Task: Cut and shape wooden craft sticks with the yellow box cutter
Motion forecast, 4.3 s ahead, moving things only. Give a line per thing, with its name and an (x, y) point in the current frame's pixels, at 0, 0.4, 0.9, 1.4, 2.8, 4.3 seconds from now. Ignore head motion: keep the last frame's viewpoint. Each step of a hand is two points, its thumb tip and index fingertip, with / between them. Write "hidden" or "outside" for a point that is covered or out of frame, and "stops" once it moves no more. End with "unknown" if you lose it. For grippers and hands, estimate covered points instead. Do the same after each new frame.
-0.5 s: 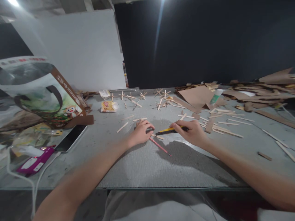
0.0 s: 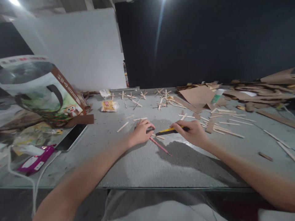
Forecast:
yellow and black box cutter: (171, 130) (171, 130) (171, 130) (171, 130) (161, 126) (156, 127)
left hand: (152, 131)/(154, 131) (151, 131)/(154, 131) (152, 131)/(154, 131) (152, 131)/(154, 131) (159, 127)/(159, 124) (154, 128)/(153, 121)
right hand: (173, 124)/(172, 131) (173, 125)/(172, 130) (173, 125)/(172, 131) (172, 125)/(172, 131) (159, 121)/(169, 127) (153, 120)/(161, 125)

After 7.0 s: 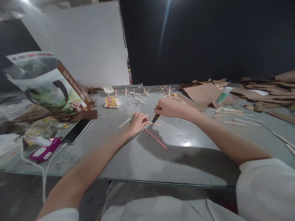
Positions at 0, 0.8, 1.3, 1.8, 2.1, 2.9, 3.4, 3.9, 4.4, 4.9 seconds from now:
yellow and black box cutter: (157, 115) (156, 115) (156, 115) (156, 115) (157, 115) (162, 123) (160, 123) stops
wooden craft stick: (154, 124) (153, 124) (152, 124) (151, 123) (149, 124) (147, 124) (147, 121) (146, 118) stops
left hand: (148, 122)/(148, 123) (145, 122)/(145, 123) (139, 123)/(145, 124) (140, 124)/(144, 125) (141, 124)/(143, 127) (142, 117)/(144, 119) (143, 115)/(141, 111) (149, 119)/(149, 117) (151, 122)/(149, 115) (147, 124)/(149, 117)
right hand: (158, 110)/(164, 113) (156, 111)/(163, 114) (157, 110)/(163, 114) (155, 110)/(163, 114) (155, 112)/(165, 117) (161, 126)/(160, 123) (160, 126)/(160, 126) (159, 126)/(160, 125) (160, 126)/(153, 118) (160, 128)/(153, 120)

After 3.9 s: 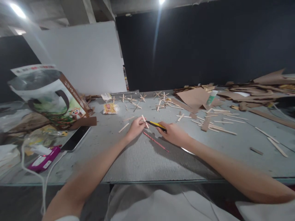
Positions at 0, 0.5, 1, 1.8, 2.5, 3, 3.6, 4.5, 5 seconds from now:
right hand: (158, 128)/(158, 128) (158, 129)/(151, 122) (158, 130)/(151, 124) (160, 131)/(153, 125) (159, 131)/(152, 125) (157, 130)/(151, 122) (158, 123)/(154, 120) (157, 129)/(151, 121) (158, 131)/(151, 121)

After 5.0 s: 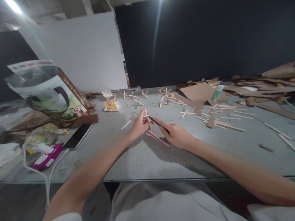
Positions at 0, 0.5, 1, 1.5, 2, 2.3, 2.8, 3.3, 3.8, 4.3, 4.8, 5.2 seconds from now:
left hand: (152, 121)/(149, 117) (152, 120)/(151, 112) (153, 122)/(150, 107) (151, 128)/(153, 115) (149, 129)/(152, 116) (150, 129)/(152, 114) (150, 129)/(153, 116) (150, 124)/(152, 113) (148, 121)/(149, 108) (148, 121)/(150, 110) (148, 119)/(151, 110) (147, 118)/(152, 111)

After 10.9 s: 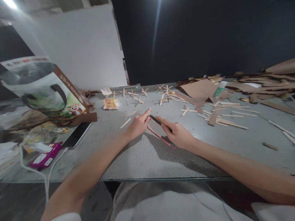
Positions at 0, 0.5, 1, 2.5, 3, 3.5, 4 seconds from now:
left hand: (149, 118)/(152, 110) (149, 119)/(152, 111) (149, 120)/(151, 110) (152, 118)/(150, 111) (151, 117)/(150, 111) (148, 121)/(152, 113) (147, 122)/(153, 119)

